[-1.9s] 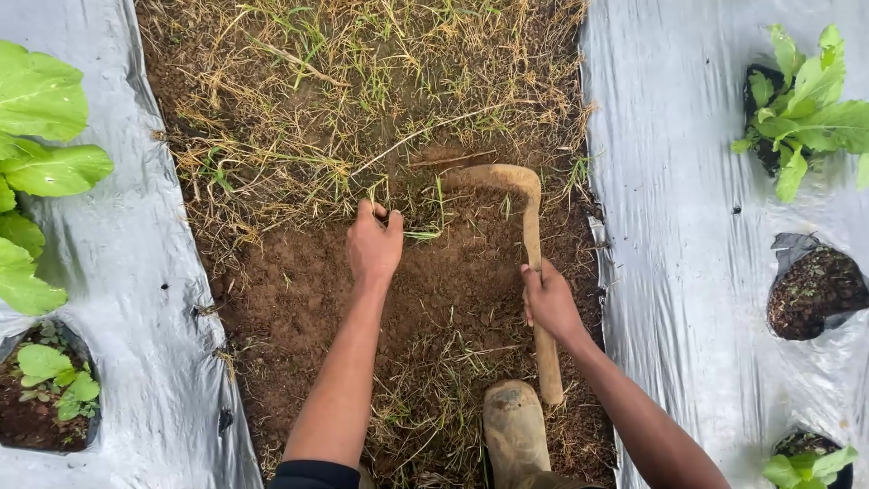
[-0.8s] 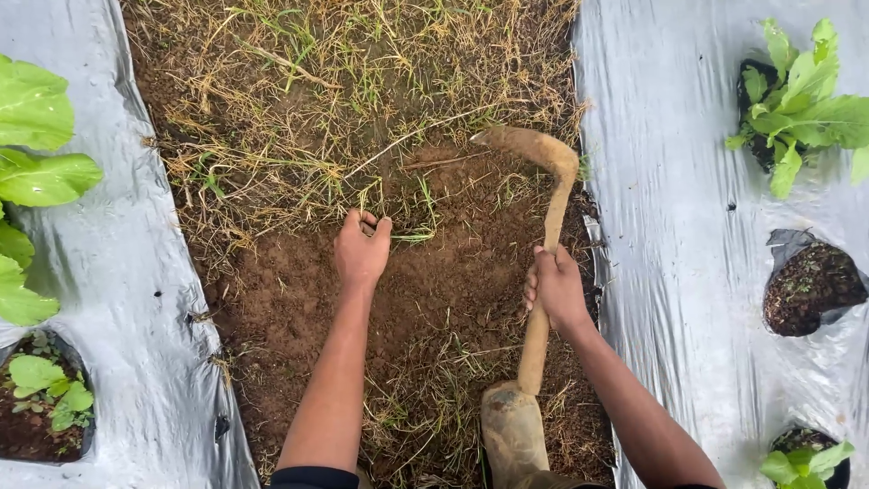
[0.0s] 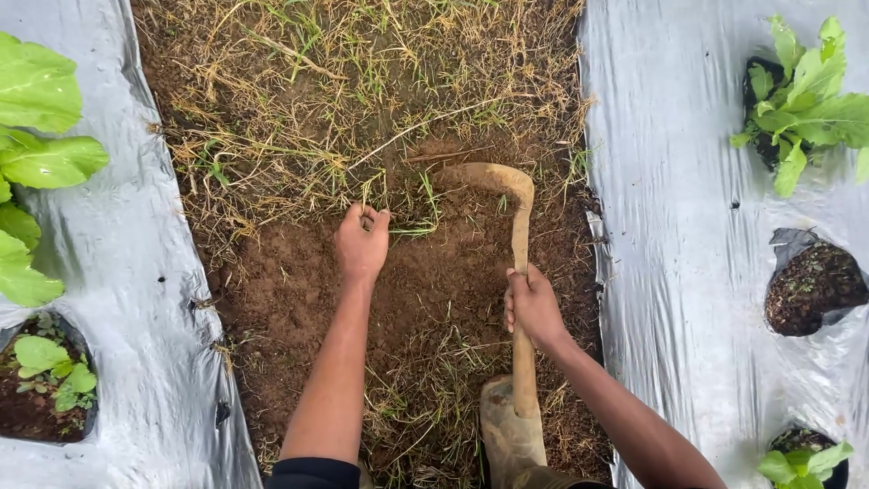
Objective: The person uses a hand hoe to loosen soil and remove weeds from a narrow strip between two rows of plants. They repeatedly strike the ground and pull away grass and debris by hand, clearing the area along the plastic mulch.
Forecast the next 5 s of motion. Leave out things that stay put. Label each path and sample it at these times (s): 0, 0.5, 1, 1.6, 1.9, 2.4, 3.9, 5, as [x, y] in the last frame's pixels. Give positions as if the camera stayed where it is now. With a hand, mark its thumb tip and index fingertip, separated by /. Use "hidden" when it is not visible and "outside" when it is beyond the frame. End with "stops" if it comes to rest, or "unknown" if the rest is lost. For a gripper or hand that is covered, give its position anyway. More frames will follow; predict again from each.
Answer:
curved hand hoe with wooden handle: [520, 250] [500, 225] [494, 230] [499, 240] [496, 251] [488, 285] [554, 211] [508, 237]
green long-bladed grass tuft: [422, 227] [422, 227] [422, 227] [422, 227] [422, 227] [421, 278] [427, 293] [427, 293]
left hand: [384, 217]/[381, 224] [380, 216]/[379, 224] [376, 212]/[377, 220] [371, 211]/[372, 219] [365, 208]/[367, 215] [360, 208]/[356, 202] [389, 218]/[383, 211] [376, 206]/[373, 165]
right hand: [513, 273]/[503, 279] [498, 246]/[495, 246] [493, 255]/[492, 255] [500, 263]/[501, 261] [496, 275]/[495, 272] [496, 313]/[495, 313] [538, 233]/[529, 241] [505, 258]/[497, 263]

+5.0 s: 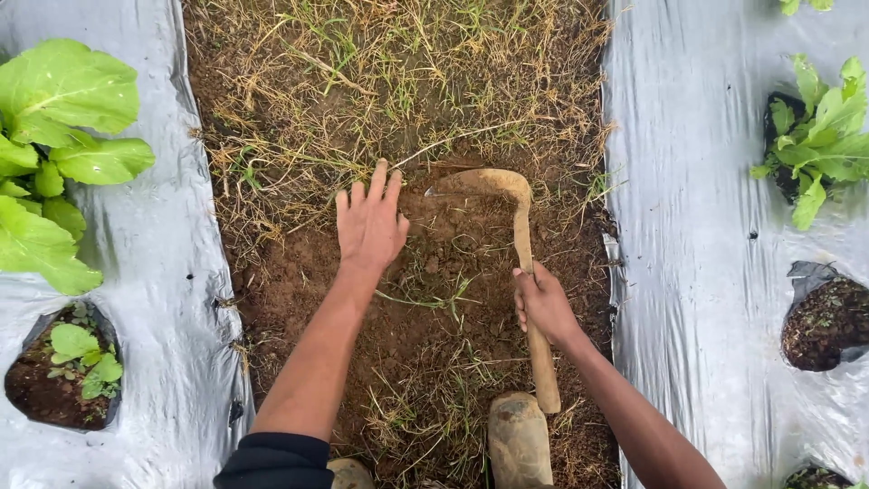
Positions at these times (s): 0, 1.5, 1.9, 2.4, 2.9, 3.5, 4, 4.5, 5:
curved hand hoe with wooden handle: [524, 254] [490, 258] [494, 260] [483, 232] [488, 224] [488, 256] [497, 222] [506, 192] [468, 236]
clump of yellow-green weeds: [360, 171] [355, 184] stops
long pale dry stem: [462, 133] [462, 133] [462, 133] [440, 138] [435, 140] [442, 123] stops
left hand: [398, 216]/[397, 177] [336, 204]/[330, 189] [332, 204]/[333, 204] [334, 202]/[339, 213] [331, 199]/[335, 214] [332, 201]/[336, 213] [328, 202]/[336, 214] [327, 197]/[330, 215] [334, 201]/[336, 218]
right hand: [520, 274]/[512, 279] [484, 273]/[478, 283] [487, 279]/[482, 285] [477, 250]/[470, 258] [482, 244]/[475, 251] [484, 275]/[480, 286] [491, 242]/[486, 244] [489, 212]/[481, 219] [466, 254]/[463, 263]

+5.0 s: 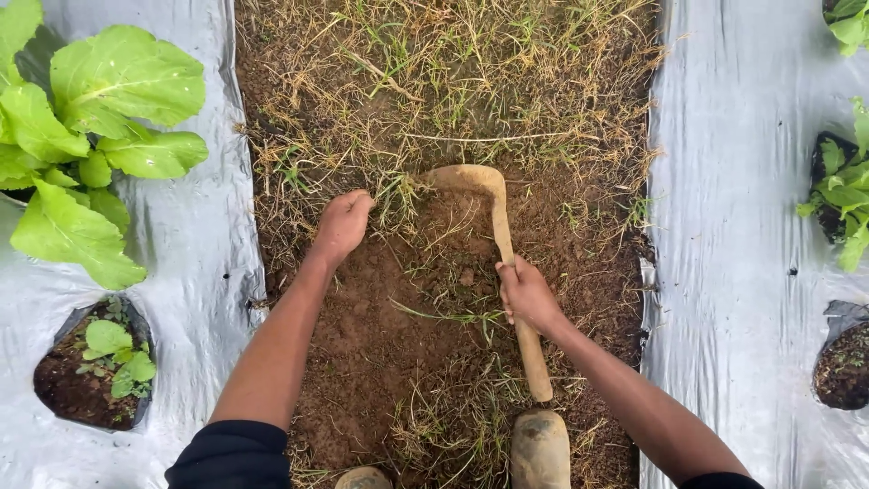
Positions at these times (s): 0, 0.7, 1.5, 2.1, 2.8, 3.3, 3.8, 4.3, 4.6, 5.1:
curved hand hoe with wooden handle: [505, 250] [497, 237] [505, 257] [507, 244] [498, 268] [523, 286] [532, 270] [528, 309] [513, 269] [491, 264]
left hand: [371, 205]/[371, 222] [362, 203]/[357, 224] [370, 234]/[362, 217] [366, 238]/[353, 203] [359, 236]/[352, 211] [358, 232]/[352, 211] [361, 239]/[352, 217] [380, 248]/[374, 213] [355, 251]/[344, 211] [342, 273]/[331, 239]
right hand: [503, 268]/[498, 276] [494, 254]/[487, 263] [502, 278]/[497, 285] [502, 265]/[498, 272] [496, 288]/[493, 292] [521, 308]/[516, 315] [528, 289]/[522, 291] [527, 338]/[528, 344] [509, 287]/[502, 291] [487, 287]/[487, 286]

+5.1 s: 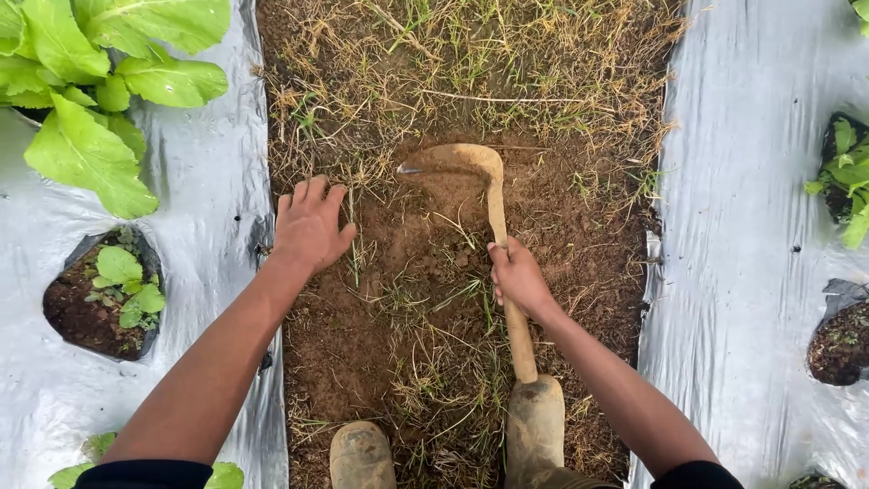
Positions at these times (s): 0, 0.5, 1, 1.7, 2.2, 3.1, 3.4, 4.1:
curved hand hoe with wooden handle: [498, 230] [482, 219] [470, 224] [450, 197] [464, 206] [456, 225] [502, 256] [505, 235]
left hand: [351, 228]/[341, 194] [334, 239]/[327, 207] [312, 245]/[313, 216] [317, 246]/[311, 218] [318, 243]/[311, 218] [322, 239]/[314, 212] [322, 239]/[314, 203] [325, 244]/[321, 213]
right hand: [494, 251]/[492, 252] [474, 241]/[471, 245] [461, 247]/[463, 249] [445, 218]/[449, 220] [462, 228]/[466, 226] [455, 246]/[460, 243] [512, 286]/[515, 281] [499, 260]/[502, 273]

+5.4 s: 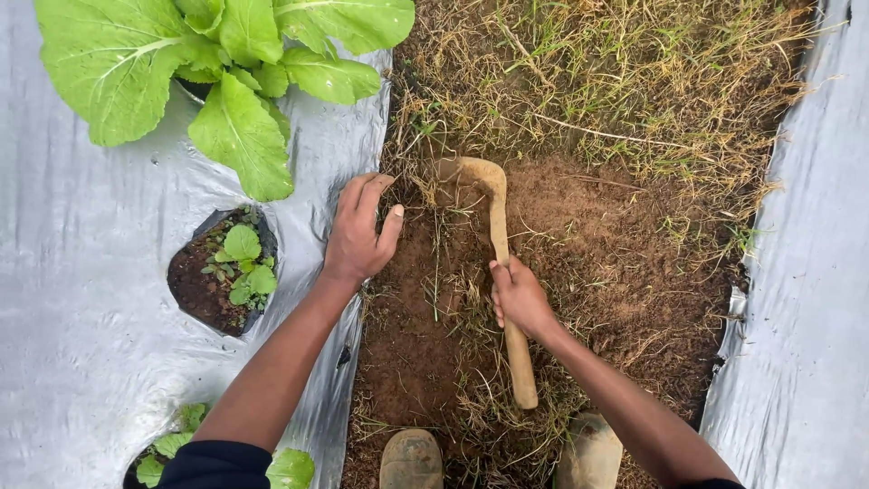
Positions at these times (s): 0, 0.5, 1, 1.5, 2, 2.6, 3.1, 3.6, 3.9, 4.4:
curved hand hoe with wooden handle: [500, 247] [498, 237] [529, 221] [552, 229] [542, 273] [591, 310] [542, 258] [542, 281] [543, 279] [645, 280]
left hand: [397, 206]/[395, 181] [391, 205]/[388, 176] [396, 206]/[390, 177] [403, 210]/[396, 186] [407, 210]/[400, 188] [423, 224]/[412, 206] [501, 351]/[492, 307] [498, 354]/[490, 311] [487, 347]/[488, 317] [519, 372]/[521, 330]
right hand: [497, 266]/[490, 274] [497, 256]/[493, 261] [524, 241]/[515, 245] [549, 253]/[541, 253] [551, 299]/[542, 293] [602, 339]/[595, 341] [545, 279]/[539, 267] [551, 305]/[548, 314] [548, 302]/[542, 312] [639, 295]/[630, 308]

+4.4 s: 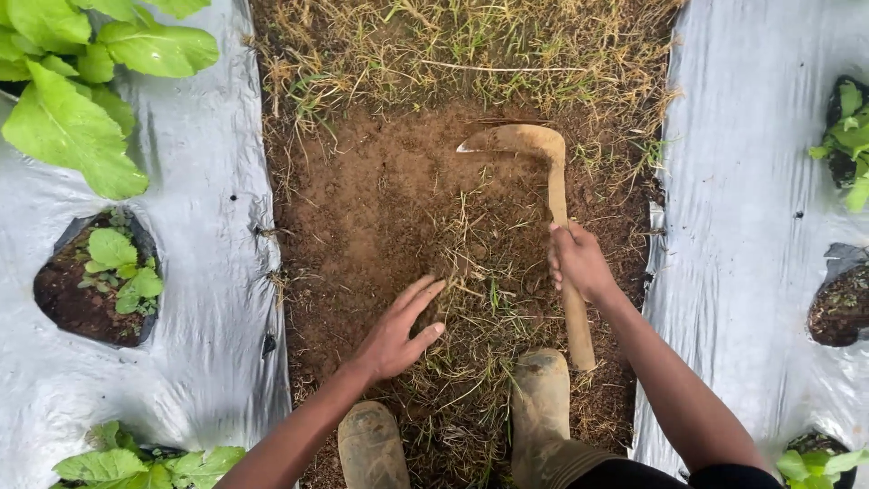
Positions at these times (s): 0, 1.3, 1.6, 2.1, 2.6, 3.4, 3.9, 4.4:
curved hand hoe with wooden handle: [558, 213] [610, 222] [610, 213] [590, 223] [584, 209] [582, 290] [781, 130] [823, 126]
left hand: [441, 326]/[442, 284] [508, 313]/[503, 280] [503, 309]/[502, 279] [500, 300]/[498, 266] [505, 294]/[501, 261] [514, 257]/[507, 233] [677, 239]/[664, 213] [659, 175]/[687, 147]
right hand: [555, 229]/[549, 244] [605, 240]/[589, 252] [604, 230]/[590, 243] [590, 241]/[576, 250] [584, 227]/[568, 235] [596, 305]/[582, 308] [754, 153]/[743, 165] [807, 159]/[795, 171]

